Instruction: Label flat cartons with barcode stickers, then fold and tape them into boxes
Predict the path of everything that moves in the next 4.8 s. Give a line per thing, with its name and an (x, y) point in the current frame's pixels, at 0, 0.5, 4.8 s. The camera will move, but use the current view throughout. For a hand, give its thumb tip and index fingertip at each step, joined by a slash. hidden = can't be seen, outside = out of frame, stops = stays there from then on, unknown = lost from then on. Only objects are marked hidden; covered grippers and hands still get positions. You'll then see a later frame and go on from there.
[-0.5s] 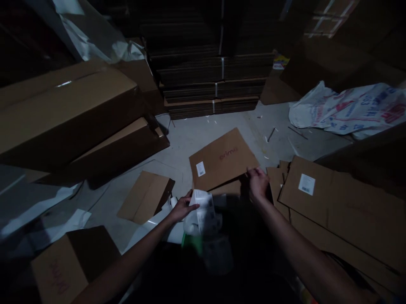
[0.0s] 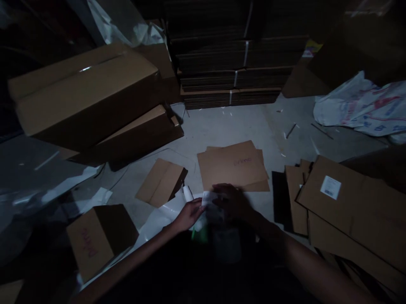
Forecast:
white barcode sticker strip: (214, 207) (209, 210) (224, 208)
left hand: (206, 207)/(209, 213) (206, 204)/(202, 184) (222, 203)/(214, 212)
right hand: (214, 201)/(211, 189) (208, 199)/(203, 188) (243, 201)/(239, 189)

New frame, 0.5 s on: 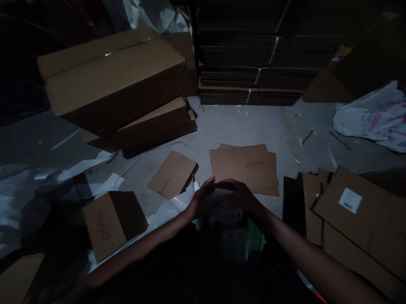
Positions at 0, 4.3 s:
white barcode sticker strip: (223, 207) (242, 207)
left hand: (221, 200)/(217, 181) (239, 202)/(230, 210)
right hand: (224, 196)/(219, 185) (264, 202)/(259, 190)

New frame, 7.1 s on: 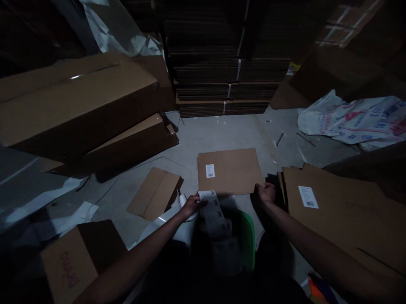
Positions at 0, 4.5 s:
flat brown printed carton: (230, 171) (346, 210)
white barcode sticker strip: (213, 214) (220, 226)
left hand: (209, 202)/(208, 204) (217, 225)/(212, 229)
right hand: (257, 185)/(263, 183) (286, 204)/(280, 199)

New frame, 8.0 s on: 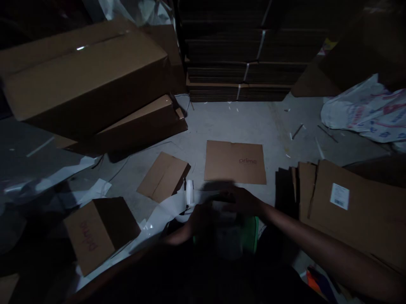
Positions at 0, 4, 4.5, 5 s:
white barcode sticker strip: (223, 213) (220, 232) (224, 267) (217, 259)
left hand: (218, 214)/(213, 218) (210, 226)/(218, 226) (216, 262)/(214, 268) (205, 218)/(200, 228)

